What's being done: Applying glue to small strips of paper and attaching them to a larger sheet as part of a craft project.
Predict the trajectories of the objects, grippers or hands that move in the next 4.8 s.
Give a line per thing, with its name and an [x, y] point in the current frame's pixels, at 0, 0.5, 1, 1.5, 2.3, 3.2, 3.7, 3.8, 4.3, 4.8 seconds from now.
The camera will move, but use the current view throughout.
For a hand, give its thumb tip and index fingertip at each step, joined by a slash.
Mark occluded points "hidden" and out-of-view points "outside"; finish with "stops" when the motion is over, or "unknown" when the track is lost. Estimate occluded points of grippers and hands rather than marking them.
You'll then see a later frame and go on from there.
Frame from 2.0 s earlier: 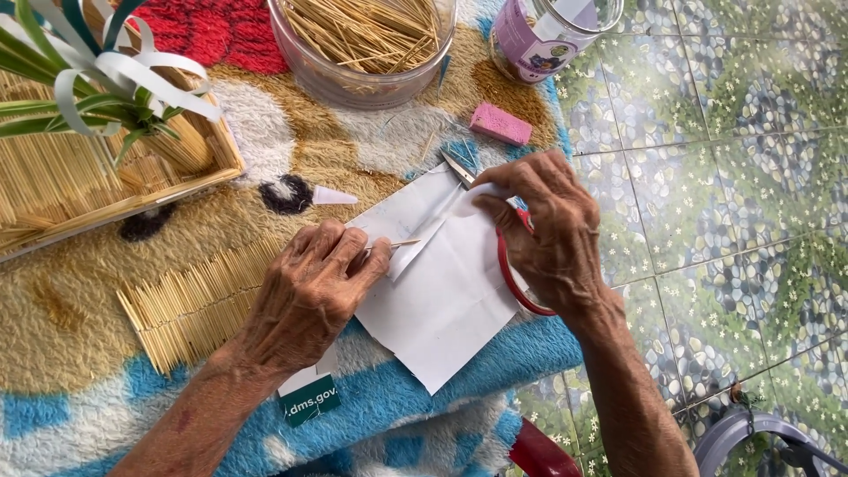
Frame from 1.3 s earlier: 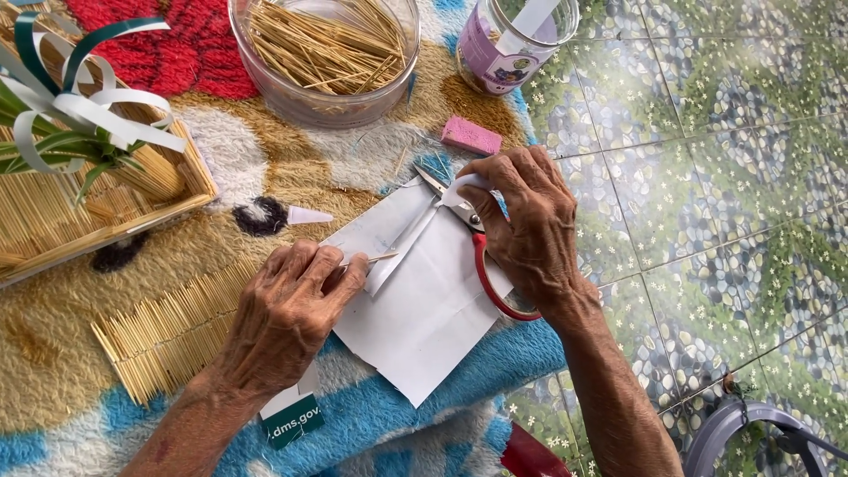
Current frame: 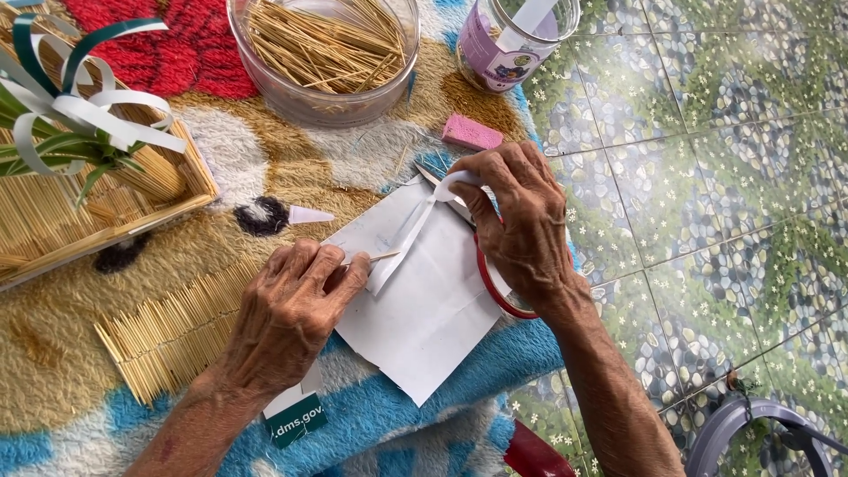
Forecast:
small white glue bottle: [456, 183] [460, 199] [489, 214] [500, 256] [491, 281] [437, 318] outside outside [536, 4] [536, 4]
white pointed glue cap: [310, 213] [310, 213] [310, 213] [327, 223] [362, 242] [399, 276] outside outside hidden hidden
single wooden toothpick: [382, 257] [383, 256] [398, 303] [400, 319] stops
left hand: [342, 266]/[360, 254] [342, 266]/[361, 259] [363, 295]/[371, 297] [310, 231]/[328, 221] [358, 264]/[352, 236] [441, 315]/[433, 280] [384, 204]/[383, 174] [374, 210]/[380, 187] [352, 191]/[363, 176] [204, 378]/[199, 364]
right hand: [446, 187]/[452, 182] [455, 202]/[459, 197] [518, 209]/[506, 198] [545, 267]/[530, 245] [553, 325]/[587, 300] [506, 360]/[465, 340] outside outside [474, 188]/[480, 184] [462, 273]/[466, 271]

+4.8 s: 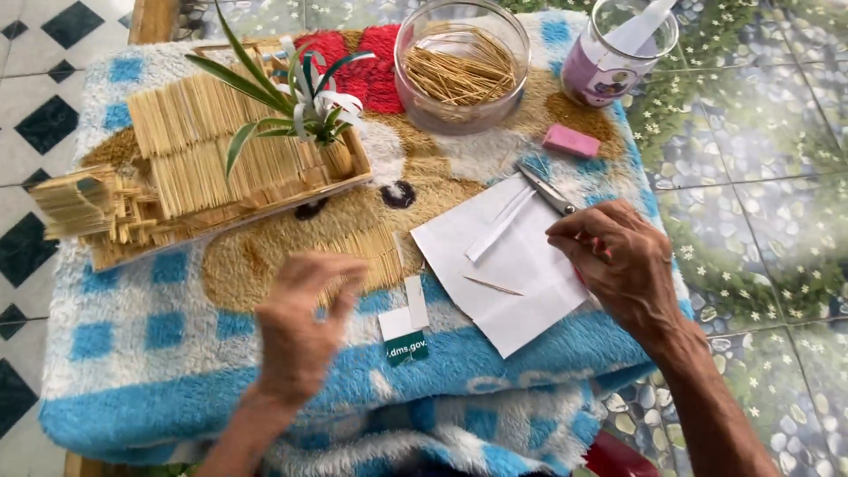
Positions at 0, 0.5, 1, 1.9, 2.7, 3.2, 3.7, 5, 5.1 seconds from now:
narrow white paper strip: [501, 224] [501, 224] [506, 223] [504, 229] [499, 230] [496, 229] [505, 248] outside outside
left hand: [364, 275]/[364, 263] [272, 293]/[273, 287] [266, 299]/[267, 291] [274, 299]/[275, 293] [272, 299]/[275, 295] [271, 300]/[275, 296] [271, 300]/[276, 296] outside outside
right hand: [553, 237]/[556, 234] [552, 219]/[558, 216] [550, 194]/[542, 180] [541, 209]/[530, 197] [530, 235]/[535, 213] [527, 233]/[536, 213] [548, 263]/[560, 251] outside outside

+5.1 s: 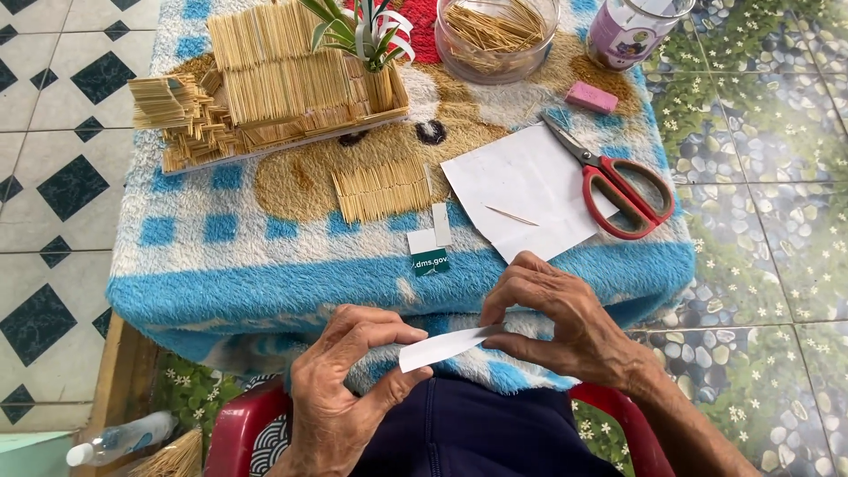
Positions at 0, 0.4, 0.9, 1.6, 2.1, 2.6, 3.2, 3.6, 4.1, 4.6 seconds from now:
narrow white paper strip: [449, 344] [463, 338] [456, 337] [460, 352] [467, 353] [459, 307] [530, 170] [538, 169] stops
left hand: [427, 363]/[418, 336] [434, 356]/[425, 330] [436, 356]/[424, 327] [398, 354]/[415, 357] [405, 371]/[423, 360] [408, 341]/[395, 310] [507, 218]/[512, 197] [500, 160]/[506, 153] [499, 123]/[505, 110] [501, 107]/[510, 99]
right hand: [479, 344]/[484, 325] [495, 334]/[502, 319] [490, 337]/[497, 322] [498, 350]/[500, 341] [508, 348]/[510, 339] [513, 314]/[521, 305] [551, 194]/[569, 187] [625, 122]/[633, 120] outside outside

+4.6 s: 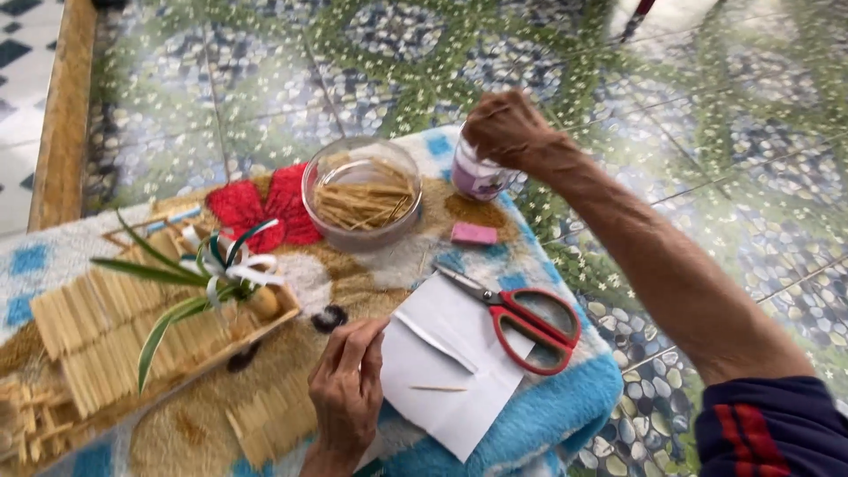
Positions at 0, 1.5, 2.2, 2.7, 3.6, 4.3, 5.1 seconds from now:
small white glue bottle: hidden [410, 319] [422, 313] [419, 318] [457, 281] [492, 300] [472, 293]
white pointed glue cap: hidden [365, 318] [399, 332] [397, 336] [424, 359] hidden hidden
single wooden toothpick: [437, 388] [437, 388] [437, 388] [437, 388] [437, 388] [451, 380] [437, 346]
left hand: [380, 335]/[386, 321] [379, 334]/[365, 301] [402, 333]/[406, 328] [393, 340]/[409, 341] [421, 369]/[422, 355] [428, 376]/[428, 376] [425, 356]/[431, 346]
right hand: [480, 133]/[500, 138] [409, 337]/[409, 312] [421, 309]/[417, 301] [425, 311]/[415, 302] [448, 288]/[449, 274] [492, 303]/[490, 292] [471, 294]/[471, 287]

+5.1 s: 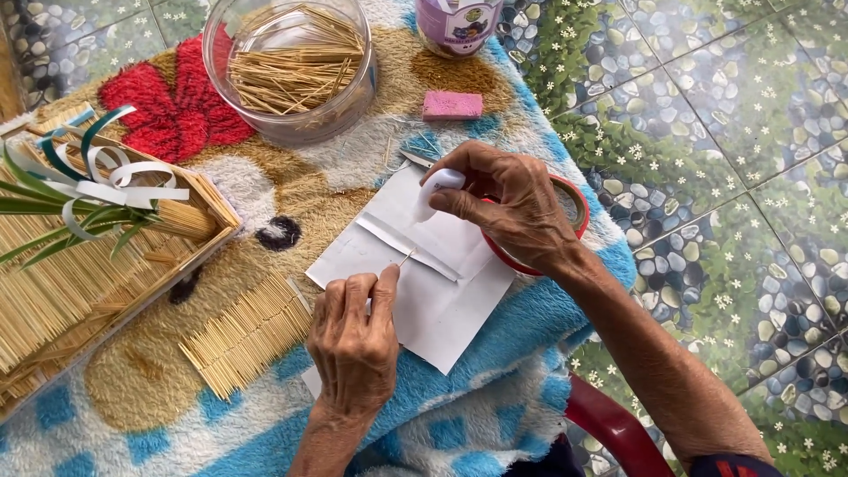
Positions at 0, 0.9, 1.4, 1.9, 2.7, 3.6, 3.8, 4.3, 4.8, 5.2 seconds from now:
small white glue bottle: [439, 191] [365, 202] [351, 200] [352, 204] [363, 203] [367, 209] [344, 202] [373, 179] [431, 162] [464, 220]
single wooden toothpick: [404, 260] [388, 261] [382, 262] [382, 262] [385, 261] [383, 262] [380, 261] [382, 263] [371, 276] [370, 296]
left hand: [385, 275]/[389, 264] [353, 277]/[378, 269] [350, 279]/[375, 268] [352, 277]/[374, 267] [355, 277]/[377, 269] [356, 277]/[378, 269] [353, 278]/[377, 270] [359, 276]/[376, 266] [365, 285]/[366, 275] [364, 291]/[370, 280]
right hand: [429, 194]/[430, 185] [350, 211]/[355, 201] [337, 212]/[344, 202] [339, 215]/[342, 207] [346, 212]/[352, 203] [357, 225]/[358, 211] [332, 218]/[336, 207] [364, 184]/[368, 171] [433, 169]/[438, 149] [467, 224]/[470, 206]

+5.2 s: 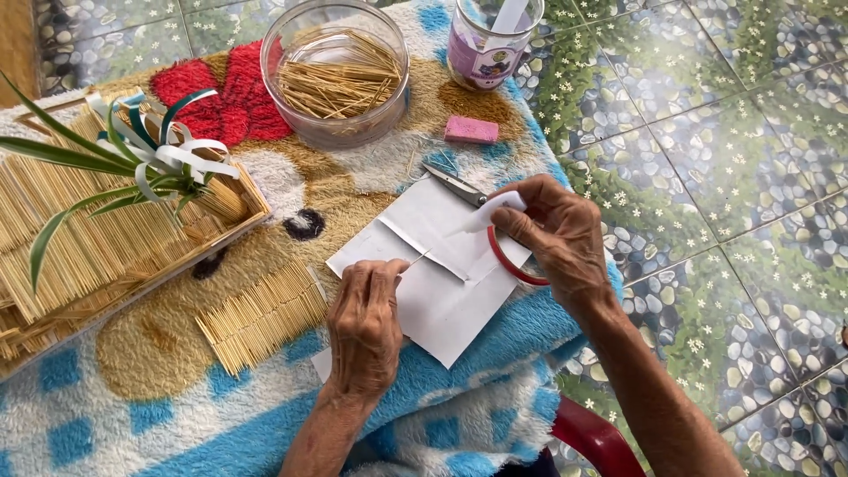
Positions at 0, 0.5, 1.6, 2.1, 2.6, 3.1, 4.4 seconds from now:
small white glue bottle: [492, 212] [523, 239] [497, 292] [511, 340] [462, 366] [495, 441] hidden
white pointed glue cap: hidden hidden hidden [425, 345] [415, 376] hidden hidden
single wooden toothpick: [416, 260] [423, 284] [421, 303] stops
left hand: [396, 268]/[403, 258] [403, 288]/[410, 264] [382, 284]/[366, 284] [433, 355]/[415, 338] [420, 383]/[421, 368] [428, 449]/[443, 450] [317, 325]/[307, 302]
right hand: [495, 214]/[497, 202] [533, 233]/[532, 220] [497, 301]/[491, 278] [510, 349]/[510, 321] [478, 376]/[469, 356] [496, 449]/[488, 432] [486, 137]/[485, 140]

